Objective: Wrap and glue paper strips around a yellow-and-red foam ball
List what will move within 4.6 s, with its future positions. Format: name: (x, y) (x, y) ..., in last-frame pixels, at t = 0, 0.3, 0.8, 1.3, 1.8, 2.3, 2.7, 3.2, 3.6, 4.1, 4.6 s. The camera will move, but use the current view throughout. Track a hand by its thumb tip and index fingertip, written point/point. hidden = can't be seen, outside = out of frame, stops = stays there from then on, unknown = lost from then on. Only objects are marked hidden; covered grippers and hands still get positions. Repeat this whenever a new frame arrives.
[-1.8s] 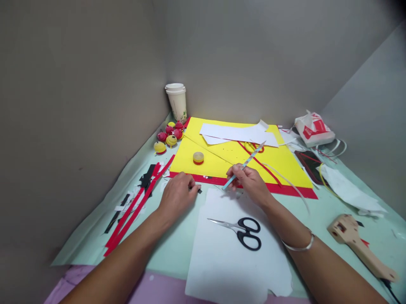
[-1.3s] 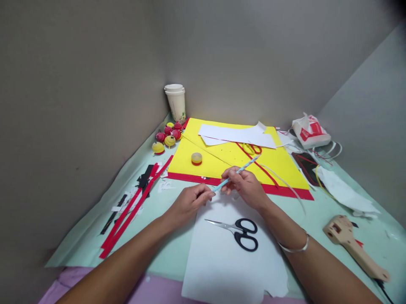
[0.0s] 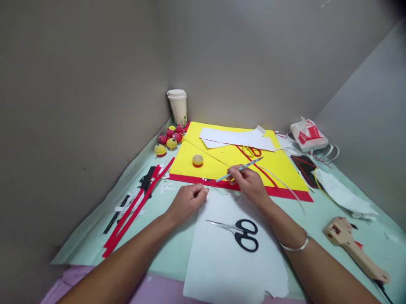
light blue pencil: (240, 169) (236, 172) (249, 165) (221, 166) (257, 165) (251, 167) (252, 167) (253, 164) (287, 160) (259, 183) (260, 177)
left hand: (209, 190)/(202, 203) (211, 193)/(199, 205) (211, 191)/(202, 203) (211, 188)/(209, 199) (206, 187)/(207, 192) (214, 200)/(213, 182) (213, 202)/(211, 182) (214, 203)/(212, 182) (213, 201)/(212, 180) (207, 189)/(208, 175) (194, 182)/(200, 171)
right hand: (231, 169)/(228, 174) (228, 172)/(227, 178) (241, 163)/(237, 169) (240, 167)/(239, 163) (249, 160)/(247, 164) (242, 162)/(240, 166) (244, 161)/(241, 165) (246, 160)/(240, 164) (270, 148)/(257, 148) (251, 182)/(247, 187) (245, 166)/(236, 173)

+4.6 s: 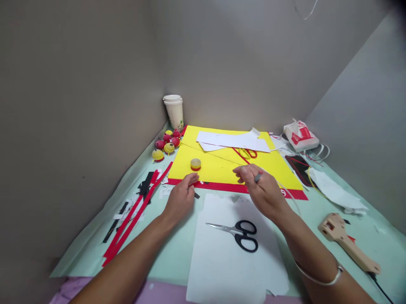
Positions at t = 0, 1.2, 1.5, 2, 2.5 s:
light blue pencil: (256, 178) (213, 186) (214, 185) (207, 179) (208, 173)
left hand: (193, 186)/(199, 175) (185, 181)/(187, 176) (185, 181)/(188, 177) stops
right hand: (242, 168)/(234, 176) (208, 186)/(206, 187) (208, 185)/(206, 186) (207, 182)/(208, 184) (207, 181)/(210, 187)

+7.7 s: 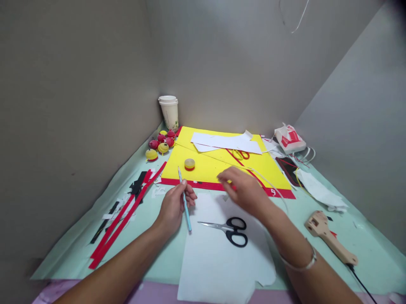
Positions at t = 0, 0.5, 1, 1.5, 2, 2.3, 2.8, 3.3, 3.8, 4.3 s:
right hand: (223, 183)/(216, 183) (230, 177)/(226, 178) (230, 179)/(226, 180) (231, 178)/(227, 178) (229, 177)/(228, 182) (232, 179)/(227, 180) stops

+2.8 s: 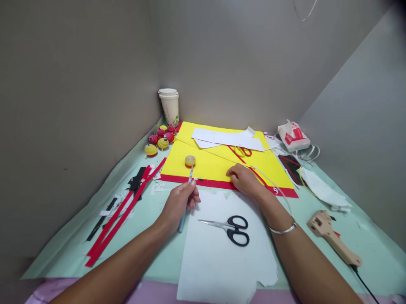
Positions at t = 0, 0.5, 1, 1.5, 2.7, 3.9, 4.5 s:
right hand: (234, 176)/(227, 176) (235, 175)/(228, 175) (235, 175)/(229, 176) (235, 176)/(228, 175) (238, 182)/(230, 185) (238, 187)/(231, 192) (219, 185)/(209, 183)

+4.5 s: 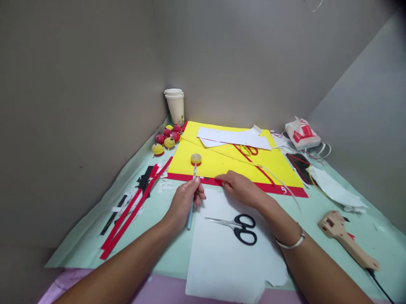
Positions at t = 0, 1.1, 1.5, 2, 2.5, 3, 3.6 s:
light blue pencil: (192, 196) (192, 196) (192, 196) (229, 204) (248, 189) (253, 189) (248, 189)
left hand: (199, 175)/(203, 191) (200, 176)/(203, 191) (200, 176)/(204, 191) (210, 186)/(213, 207) (214, 200)/(214, 184) stops
right hand: (225, 183)/(215, 182) (225, 183)/(215, 185) (225, 180)/(216, 181) (224, 176)/(219, 177) (228, 173)/(227, 176) (230, 175)/(231, 181) (229, 175)/(231, 182)

